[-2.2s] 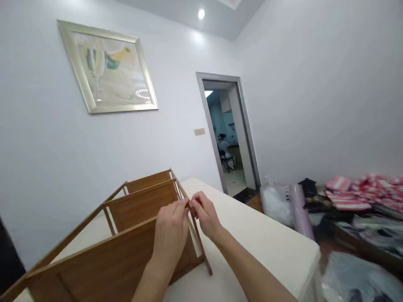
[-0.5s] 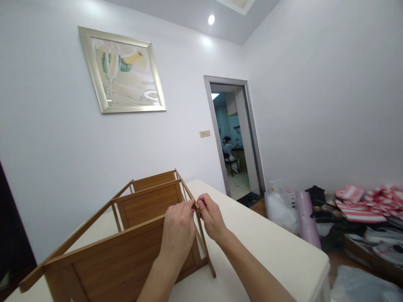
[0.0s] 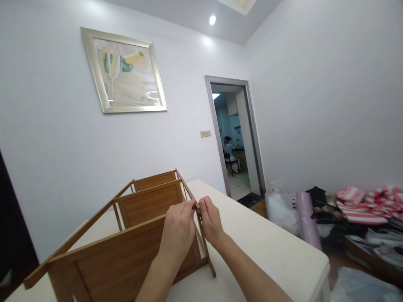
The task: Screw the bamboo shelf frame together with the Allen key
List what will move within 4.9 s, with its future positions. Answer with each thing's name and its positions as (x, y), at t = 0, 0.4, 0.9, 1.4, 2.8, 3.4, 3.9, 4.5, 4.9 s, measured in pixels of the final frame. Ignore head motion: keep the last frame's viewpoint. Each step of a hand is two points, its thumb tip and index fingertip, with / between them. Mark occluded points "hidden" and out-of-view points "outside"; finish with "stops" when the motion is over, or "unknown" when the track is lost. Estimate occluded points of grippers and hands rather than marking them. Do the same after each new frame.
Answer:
bamboo shelf frame: (139, 228) (148, 230) (155, 225) (163, 219) (167, 221) (163, 220) stops
left hand: (190, 210)/(197, 202) (164, 254)/(175, 243) outside outside/(106, 299) (96, 301)/(106, 286) outside outside unknown
right hand: (203, 200)/(200, 210) (194, 213)/(199, 209) (195, 211)/(197, 209) (200, 205)/(202, 209) (197, 206)/(207, 191) (147, 284)/(131, 280) outside outside outside

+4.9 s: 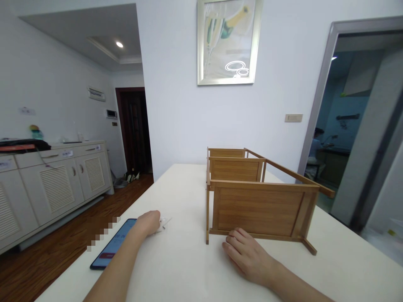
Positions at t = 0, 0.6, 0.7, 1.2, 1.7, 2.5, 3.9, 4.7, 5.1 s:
small metal screw: hidden (185, 220) (176, 212) hidden hidden hidden hidden hidden hidden
right hand: (231, 249)/(225, 250) (230, 250)/(225, 250) (230, 250)/(225, 250) (230, 249)/(224, 248) (236, 238)/(226, 235) (229, 178)/(236, 184) (221, 229)/(212, 221) (220, 231)/(211, 222) (220, 231)/(210, 218)

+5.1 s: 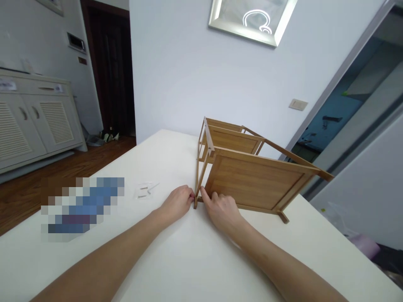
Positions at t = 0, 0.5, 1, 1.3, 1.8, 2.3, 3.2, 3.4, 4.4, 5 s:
right hand: (212, 201)/(203, 188) (210, 200)/(204, 193) stops

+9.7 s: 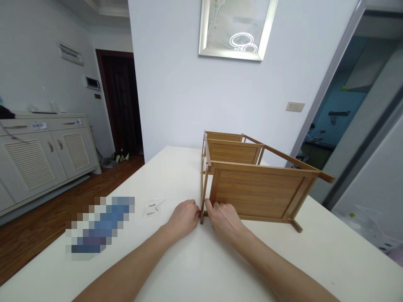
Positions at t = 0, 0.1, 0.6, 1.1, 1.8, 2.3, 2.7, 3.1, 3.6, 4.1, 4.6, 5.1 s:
bamboo shelf frame: (251, 174) (251, 174) (251, 175) (252, 176) (252, 176) (252, 176) (252, 176) (252, 176) (252, 176) (244, 179) (224, 175) (216, 176)
small metal screw: hidden hidden hidden hidden hidden hidden hidden (193, 205) (219, 212) hidden hidden hidden
left hand: (196, 212)/(198, 219) (196, 212)/(199, 218) (196, 210)/(199, 215) (196, 212)/(199, 214) (188, 203)/(186, 202) (156, 203)/(152, 196) unknown
right hand: (215, 211)/(210, 209) (215, 212)/(210, 209) (216, 212)/(209, 209) (218, 207)/(209, 195) (214, 212)/(205, 207) (210, 219)/(201, 217) (209, 221)/(201, 220) (207, 217)/(198, 209) (226, 220)/(222, 221) (311, 208)/(306, 209) (276, 202)/(272, 206) (278, 204)/(275, 207)

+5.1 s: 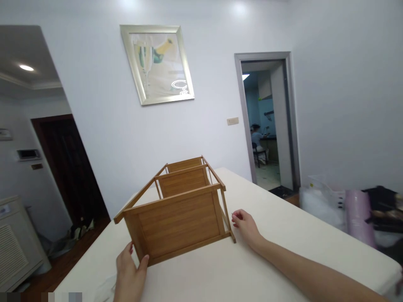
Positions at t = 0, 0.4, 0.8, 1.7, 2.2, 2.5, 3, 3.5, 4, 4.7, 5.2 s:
small metal screw: hidden (233, 215) hidden hidden (233, 232) (232, 234) (233, 234) (234, 234) (233, 235) (233, 235) hidden
left hand: (144, 249)/(136, 239) (195, 251)/(196, 241) (225, 241)/(222, 232) (227, 238)/(223, 237) stops
right hand: (234, 213)/(233, 216) (237, 216)/(234, 216) (235, 228)/(234, 228) (237, 236)/(233, 235) (238, 236)/(233, 235) (237, 236)/(232, 233) (238, 237)/(233, 237) (239, 237)/(233, 233) (237, 239)/(231, 232) (236, 239)/(234, 237) (236, 236)/(234, 237)

